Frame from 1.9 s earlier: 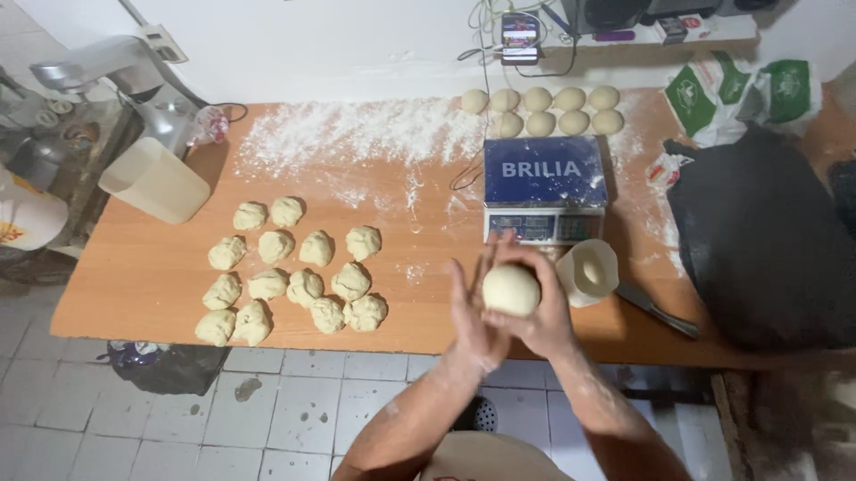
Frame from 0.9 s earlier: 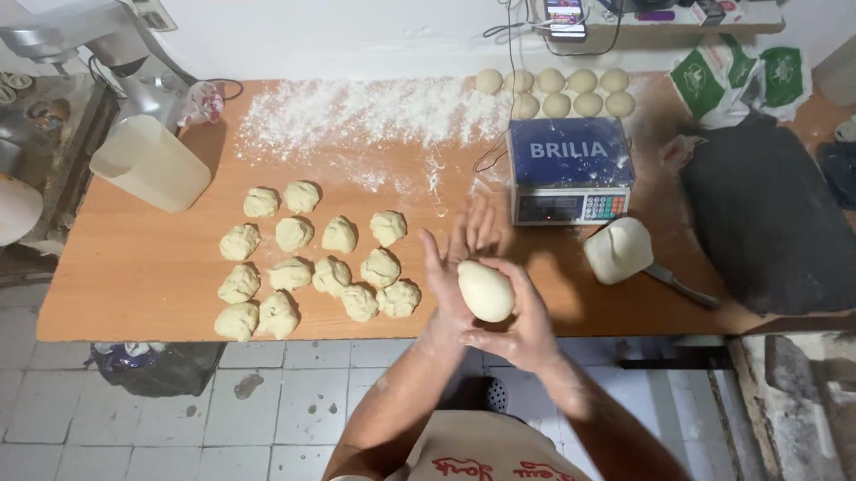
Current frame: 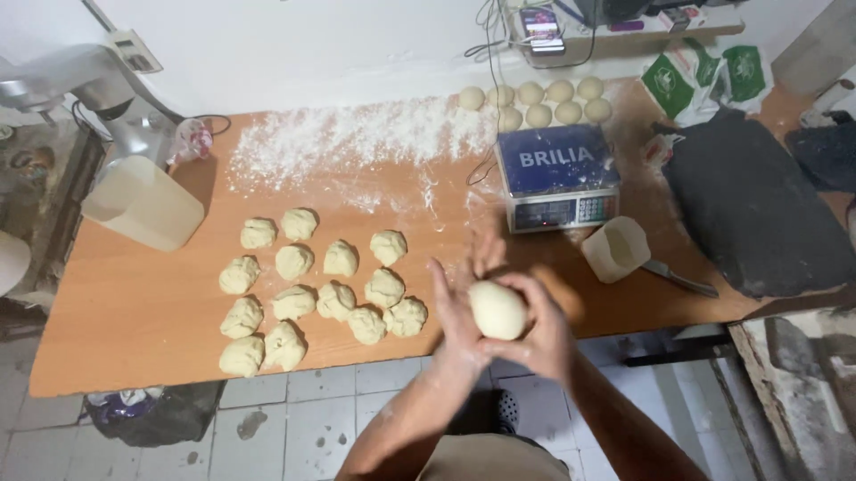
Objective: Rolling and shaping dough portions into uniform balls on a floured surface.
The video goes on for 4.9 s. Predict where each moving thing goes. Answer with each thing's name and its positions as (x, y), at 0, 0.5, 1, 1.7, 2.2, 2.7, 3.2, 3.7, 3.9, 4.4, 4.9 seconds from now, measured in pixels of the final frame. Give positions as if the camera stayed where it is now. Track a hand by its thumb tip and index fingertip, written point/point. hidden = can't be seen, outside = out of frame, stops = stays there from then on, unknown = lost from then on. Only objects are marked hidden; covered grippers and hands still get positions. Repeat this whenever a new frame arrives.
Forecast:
pale dough ball: (498, 310) (522, 299) (548, 280) (526, 296) (493, 302) (494, 299) (522, 302) (538, 294) (546, 282) (541, 288) (481, 304)
left hand: (426, 256)/(480, 246) (456, 237)/(496, 215) (504, 240)/(538, 216) (455, 245)/(494, 216) (424, 229)/(482, 243) (454, 273)/(489, 268) (456, 258)/(502, 242) (472, 240)/(509, 213) (502, 245)/(528, 230) (479, 256)/(510, 243) (411, 257)/(453, 226)
right hand: (469, 350)/(497, 274) (499, 356)/(517, 269) (520, 322)/(528, 244) (511, 339)/(521, 262) (460, 362)/(480, 271) (454, 326)/(478, 259) (491, 333)/(514, 267) (521, 345)/(534, 265) (532, 324)/(543, 252) (513, 316)/(530, 247) (458, 346)/(476, 273)

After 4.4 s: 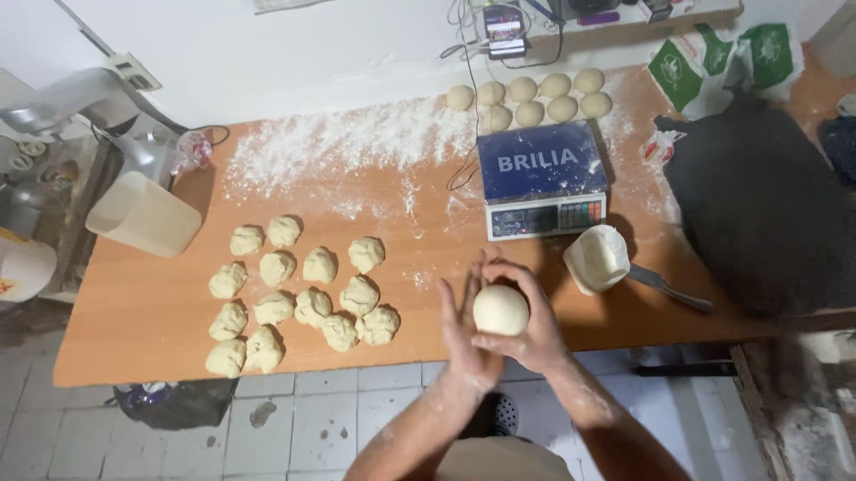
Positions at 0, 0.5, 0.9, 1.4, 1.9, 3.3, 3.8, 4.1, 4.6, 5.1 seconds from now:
pale dough ball: (500, 311) (432, 329) (410, 317) (445, 263) (432, 236) (456, 116) stops
pale dough ball: (366, 254) (366, 254) (366, 254) (366, 254) (366, 254) (366, 254) (374, 283) (357, 293) (391, 307) (451, 292)
left hand: (431, 280)/(477, 260) (359, 283)/(412, 246) (350, 277)/(405, 262) (364, 229)/(392, 209) (420, 224)/(419, 227) (443, 209)/(430, 192) (342, 341)/(343, 338) (349, 287)/(357, 290) (374, 282)/(392, 287) (429, 269)/(449, 277)
right hand: (465, 342)/(487, 269) (408, 372)/(430, 296) (367, 373)/(394, 294) (448, 263)/(447, 243) (438, 235)/(445, 202) (438, 248)/(444, 245) (381, 297)/(381, 277) (371, 294)/(380, 262) (398, 279)/(401, 286) (460, 264)/(456, 272)

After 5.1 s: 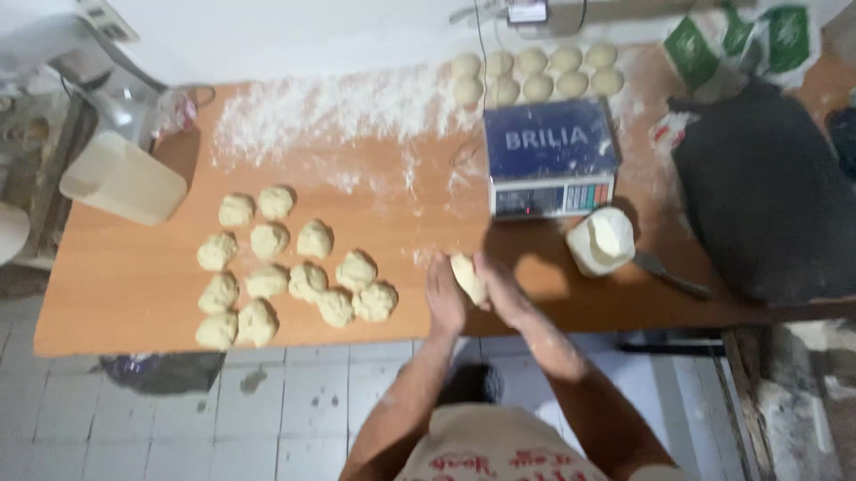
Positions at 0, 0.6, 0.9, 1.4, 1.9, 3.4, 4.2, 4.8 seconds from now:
pale dough ball: (467, 278) (478, 266) (465, 273) (441, 283) (451, 287) (422, 274) (449, 265) (451, 257)
left hand: (447, 253)/(465, 262) (474, 253)/(469, 254) (437, 244)/(450, 249) (420, 256)/(436, 263) (430, 252)/(447, 255) (405, 259)/(411, 251) (406, 245)/(425, 250) (425, 241)/(448, 247)
right hand: (475, 250)/(469, 256) (490, 244)/(499, 234) (482, 242)/(478, 254) (457, 254)/(462, 253) (458, 248)/(471, 252) (425, 264)/(435, 264) (478, 226)/(475, 232) (451, 244)/(460, 244)

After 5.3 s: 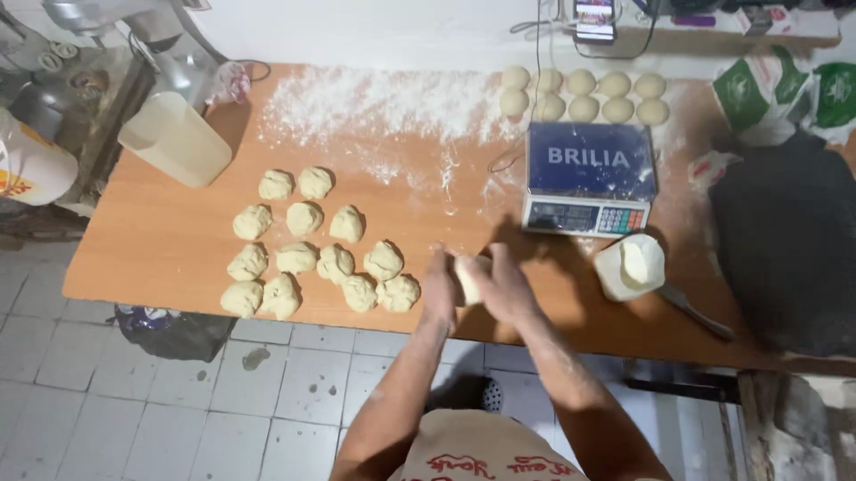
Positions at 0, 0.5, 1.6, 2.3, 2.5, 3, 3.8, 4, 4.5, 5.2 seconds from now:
pale dough ball: (467, 278) (434, 279) (523, 272) (536, 287) (548, 276) (495, 281) (487, 291) (529, 279) (558, 280) (527, 294)
left hand: (440, 240)/(464, 256) (414, 241)/(435, 251) (470, 218)/(504, 209) (501, 227)/(535, 212) (485, 236)/(533, 213) (436, 225)/(486, 199) (449, 219)/(493, 217) (479, 227)/(530, 217) (487, 235)/(534, 210) (463, 244)/(516, 217)
right hand: (470, 256)/(481, 258) (437, 271)/(473, 228) (487, 295)/(530, 233) (504, 319)/(542, 244) (504, 316)/(543, 246) (466, 311)/(501, 250) (438, 313)/(478, 251) (473, 322)/(510, 257) (519, 322)/(548, 259) (494, 322)/(525, 249)

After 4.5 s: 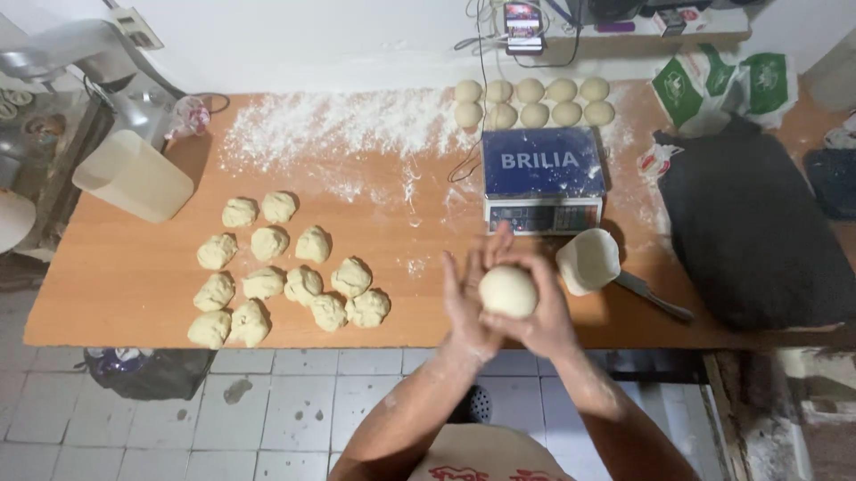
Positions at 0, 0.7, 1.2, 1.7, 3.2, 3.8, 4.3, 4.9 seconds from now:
pale dough ball: (508, 293) (477, 309) (455, 297) (407, 306) (520, 299) (438, 311) (333, 285) (392, 196)
left hand: (437, 254)/(483, 226) (412, 264)/(467, 234) (399, 260)/(454, 236) (346, 250)/(405, 225) (455, 255)/(502, 231) (407, 262)/(439, 258) (352, 267)/(328, 237) (376, 215)/(377, 217)
right hand: (474, 337)/(498, 273) (446, 339)/(472, 266) (418, 330)/(451, 260) (383, 338)/(418, 267) (480, 342)/(507, 263) (407, 348)/(444, 269) (311, 299)/(357, 243) (374, 218)/(397, 195)

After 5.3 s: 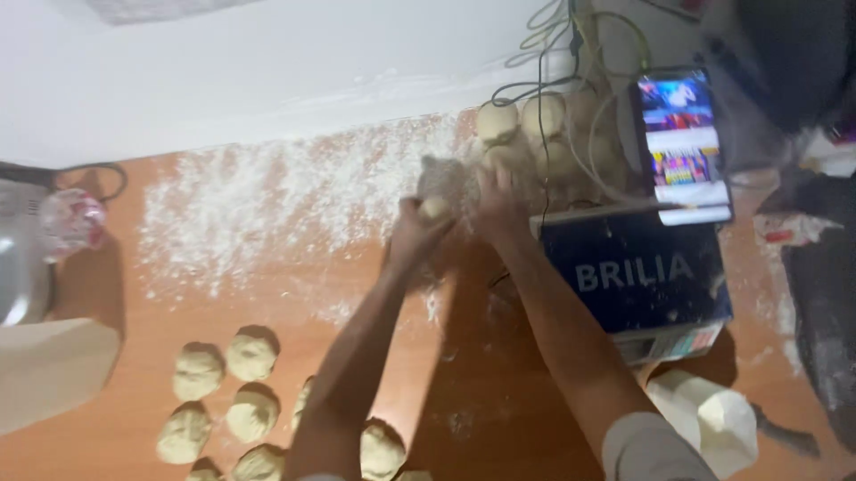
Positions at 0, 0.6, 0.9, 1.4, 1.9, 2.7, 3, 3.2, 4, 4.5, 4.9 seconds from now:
pale dough ball: (435, 207) (456, 132) (447, 135) (452, 142) (446, 165) stops
pale dough ball: (381, 449) hidden hidden hidden (364, 467) outside outside outside outside outside outside
left hand: (464, 220)/(426, 200) (456, 142)/(457, 128) (446, 136)/(450, 130) (448, 153)/(447, 139) (337, 434)/(335, 424) outside outside outside outside outside outside
right hand: (475, 191)/(481, 170) (498, 197)/(505, 163) (504, 194)/(509, 162) (495, 197)/(501, 156) (356, 464)/(365, 438) outside outside outside outside outside outside

